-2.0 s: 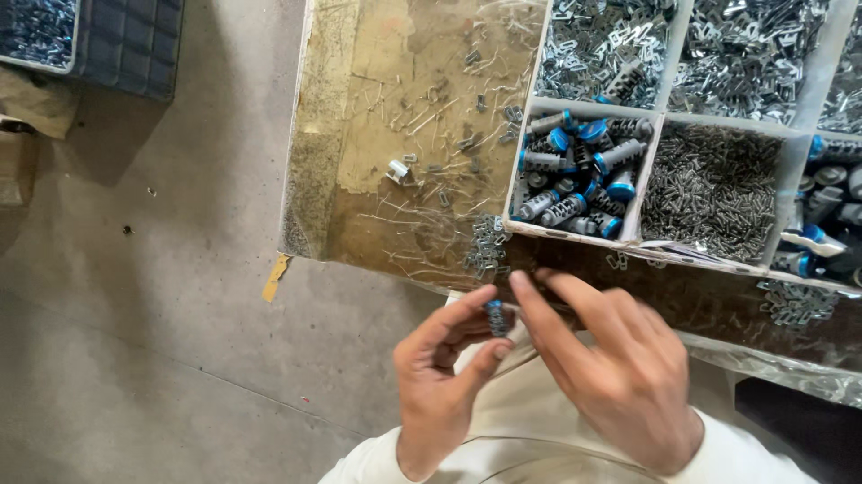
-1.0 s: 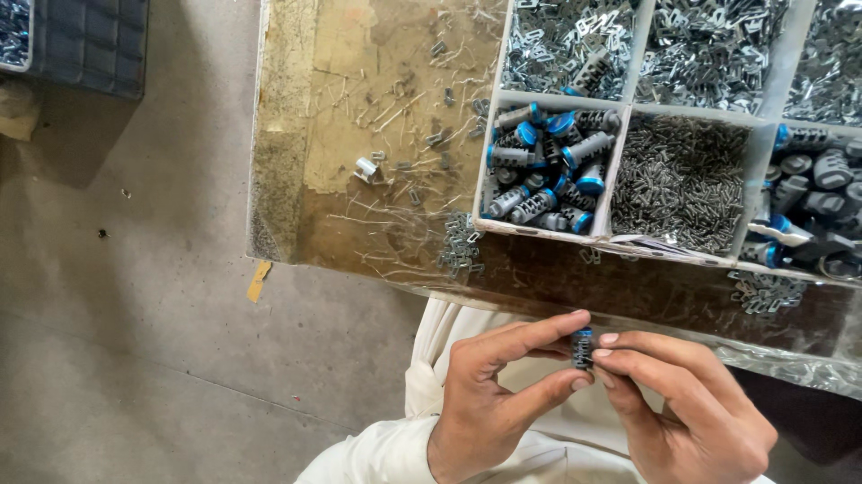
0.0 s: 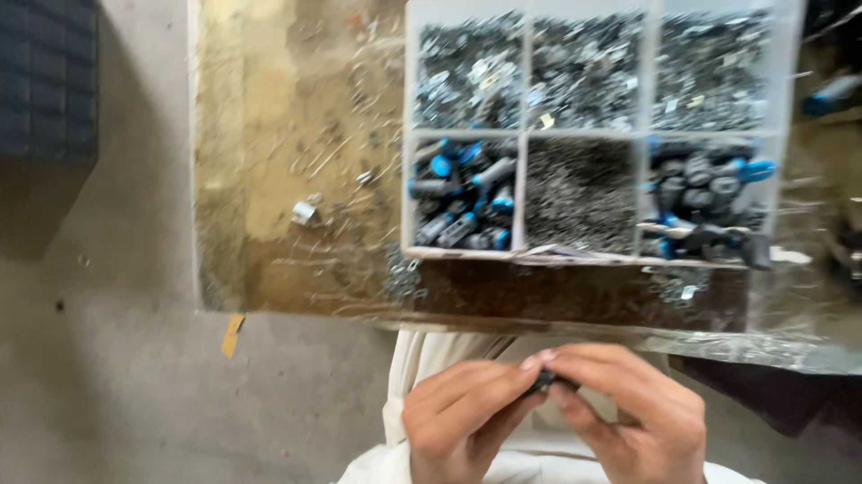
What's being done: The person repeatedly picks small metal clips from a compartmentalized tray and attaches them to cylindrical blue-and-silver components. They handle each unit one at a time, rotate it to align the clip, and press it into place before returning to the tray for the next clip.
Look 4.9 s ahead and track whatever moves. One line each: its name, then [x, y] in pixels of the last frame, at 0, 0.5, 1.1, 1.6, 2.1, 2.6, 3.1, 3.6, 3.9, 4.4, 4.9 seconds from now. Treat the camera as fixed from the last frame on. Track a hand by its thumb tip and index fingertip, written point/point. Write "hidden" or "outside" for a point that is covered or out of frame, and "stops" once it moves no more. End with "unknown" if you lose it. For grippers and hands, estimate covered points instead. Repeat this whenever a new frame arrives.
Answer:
blue-capped lock cylinder: [543, 380] [538, 383] [535, 399] hidden hidden hidden hidden hidden hidden hidden hidden
black-headed key set: [727, 246] [686, 399] [577, 402] hidden hidden hidden hidden hidden hidden hidden hidden
blue-capped lock cylinder: hidden hidden hidden hidden [486, 356] [504, 322] [567, 176] [577, 179] [580, 169] [576, 177] [579, 180]
left hand: [542, 395]/[530, 359] [535, 405]/[530, 374] [523, 421]/[495, 349] [495, 378]/[498, 345] [502, 382]/[458, 336] [521, 352]/[499, 294] [561, 213]/[584, 146] [568, 234]/[587, 149] [580, 218]/[585, 132] [577, 224]/[592, 132] [574, 236]/[595, 143]
right hand: [553, 374]/[559, 345] [704, 377]/[712, 355] [543, 409]/[540, 375] [519, 245]/[526, 189] [489, 368]/[508, 333] [601, 244]/[634, 176] [611, 228]/[615, 186] [611, 209]/[636, 200] [616, 212]/[627, 194] [617, 217]/[633, 212] [610, 218]/[635, 213]

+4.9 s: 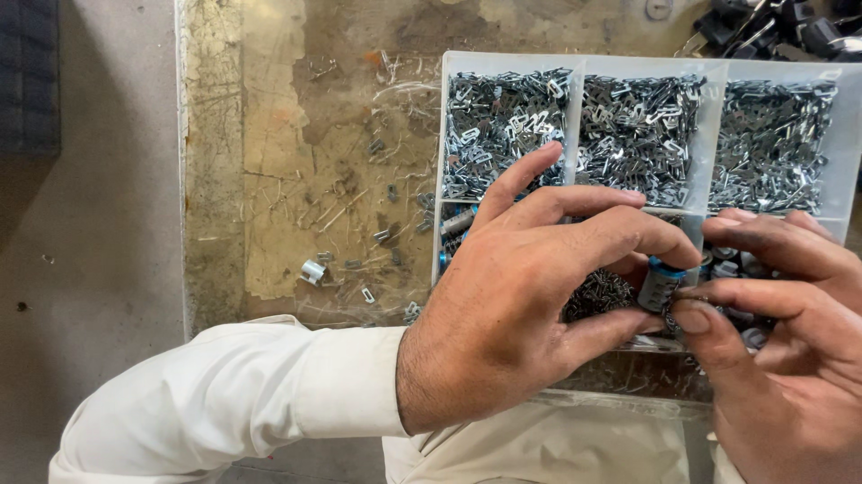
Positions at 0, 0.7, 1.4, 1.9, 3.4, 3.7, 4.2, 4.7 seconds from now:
left hand: [644, 339]/[691, 255] [660, 329]/[692, 257] [653, 343]/[688, 261] [651, 338]/[695, 256] [662, 350]/[692, 267] [652, 343]/[691, 267] [643, 330]/[699, 267] [649, 318]/[686, 238]
right hand: [675, 307]/[701, 301] [682, 300]/[698, 286] [701, 302]/[708, 297] [695, 307]/[708, 300] [689, 311]/[705, 307] [686, 306]/[703, 311] [683, 307]/[707, 313] [652, 316]/[684, 291]

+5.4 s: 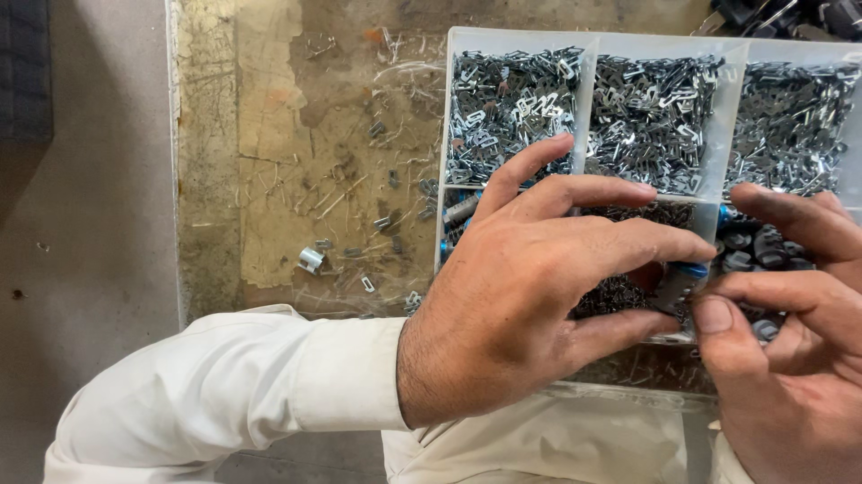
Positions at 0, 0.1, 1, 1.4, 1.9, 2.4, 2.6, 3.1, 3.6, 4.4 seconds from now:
blue-capped lock cylinder: [681, 286] [680, 287] outside [598, 481] [622, 479] [569, 455] [501, 425] [436, 410] [454, 394] [574, 444]
black-headed key set: hidden hidden hidden outside [816, 355] [802, 362] stops
left hand: [668, 337]/[706, 253] [670, 337]/[705, 250] outside outside/[603, 443] outside/[623, 446] outside/[563, 423] [515, 458]/[495, 396] [452, 443]/[429, 381] [470, 427]/[446, 367] [576, 481]/[571, 411]
right hand: [701, 307]/[713, 290] [695, 307]/[713, 293] outside outside [788, 350]/[821, 323] [696, 452]/[716, 433] [548, 441]/[536, 416] [490, 415]/[477, 379] [504, 419]/[504, 399] [590, 449]/[602, 437]

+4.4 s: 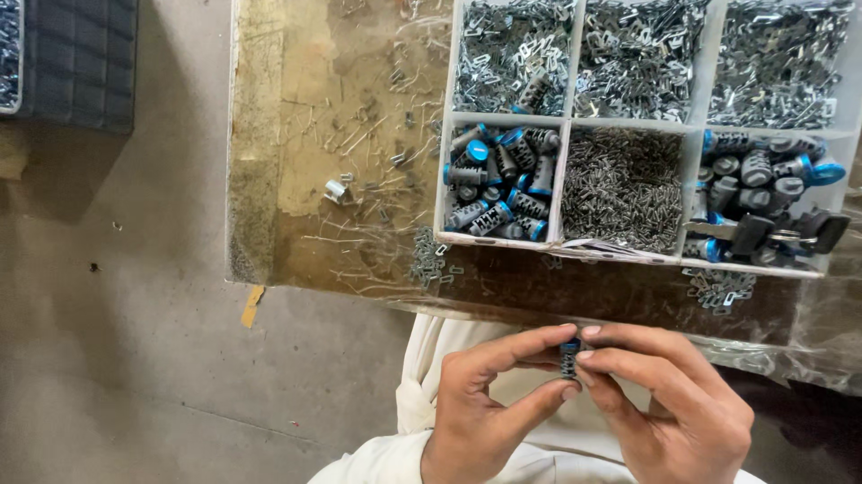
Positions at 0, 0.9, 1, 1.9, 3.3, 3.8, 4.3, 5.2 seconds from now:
blue-capped lock cylinder: [568, 358] [550, 350] [550, 348] [568, 351] [514, 343] [436, 324] [546, 342] [581, 360]
left hand: [570, 392]/[566, 327] [557, 384]/[547, 323] [557, 383]/[548, 323] [570, 381]/[568, 322] [516, 373]/[510, 313] [448, 351]/[425, 301] [552, 378]/[542, 316] [589, 395]/[579, 332]
right hand: [584, 364]/[595, 350] [617, 308]/[629, 289] [614, 318]/[623, 291] [583, 356]/[595, 342] [529, 355]/[529, 332] [496, 340]/[472, 297] [586, 355]/[597, 336] [672, 327]/[685, 303]

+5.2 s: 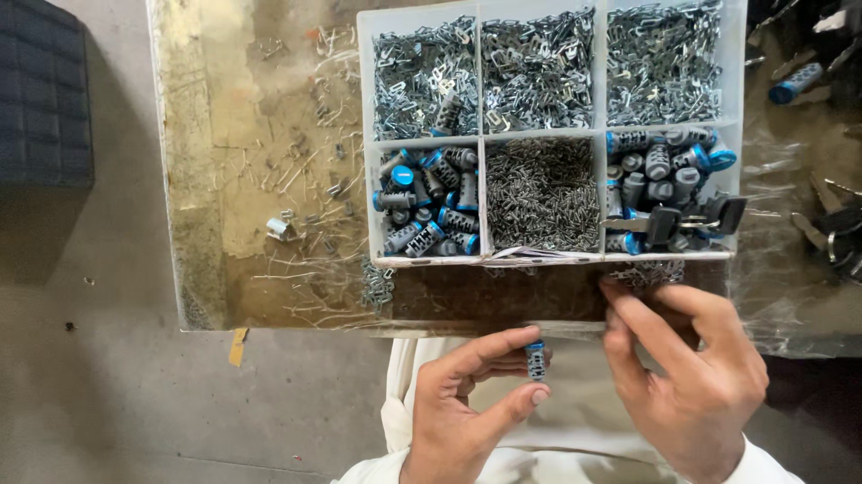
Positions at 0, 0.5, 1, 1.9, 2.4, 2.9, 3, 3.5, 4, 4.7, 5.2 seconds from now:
blue-capped lock cylinder: [536, 362] [542, 364] [535, 362] [536, 357] [511, 355] [512, 353] [511, 354] [525, 359] [528, 354] [540, 384] [533, 375]
black-headed key set: [686, 222] [686, 222] [686, 222] [686, 222] [686, 222] [686, 222] [686, 222] [686, 222] [686, 222] [686, 222] [625, 363]
left hand: [545, 396]/[532, 334] [550, 400]/[539, 336] [545, 398]/[529, 333] [534, 391]/[529, 327] [522, 387]/[508, 325] [521, 386]/[505, 325] [525, 385]/[506, 326] [532, 393]/[520, 329] [527, 389]/[518, 323] [540, 404]/[534, 368] [530, 396]/[525, 363]
right hand: [620, 318]/[626, 294] [629, 326]/[642, 308] [611, 349]/[615, 323] [553, 378]/[556, 357] [564, 318]/[556, 290] [563, 339]/[566, 320] [558, 352]/[567, 337] [560, 373]/[565, 353] [558, 371]/[554, 342] [696, 240]/[728, 212] [612, 351]/[603, 335]

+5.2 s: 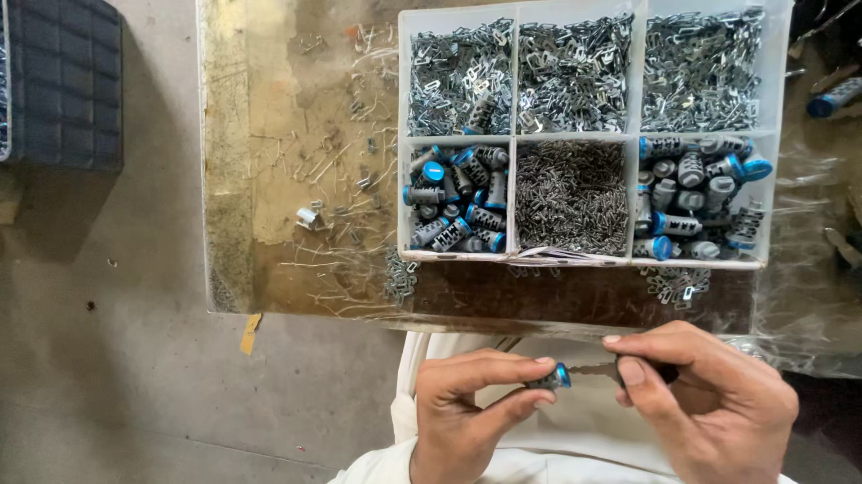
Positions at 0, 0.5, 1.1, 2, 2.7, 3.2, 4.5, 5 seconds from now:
blue-capped lock cylinder: [550, 378] [547, 475] hidden hidden hidden hidden hidden hidden
black-headed key set: [640, 371] [597, 456] hidden hidden hidden hidden hidden hidden
blue-capped lock cylinder: [451, 234] [451, 234] [461, 234] [559, 290] [592, 184] [588, 191] [594, 191] [596, 194]
left hand: [546, 398]/[542, 365] [491, 328]/[467, 282] [483, 233]/[478, 209] [543, 334]/[548, 265] [574, 212]/[590, 139] [570, 222]/[590, 151] [573, 229]/[595, 147] [572, 234]/[594, 153]
right hand: [629, 359]/[621, 342] [569, 452]/[552, 429] [601, 357]/[587, 331] [619, 272]/[647, 204] [618, 233]/[626, 195] [627, 222]/[634, 205] [639, 217]/[651, 217] [639, 215]/[654, 216]

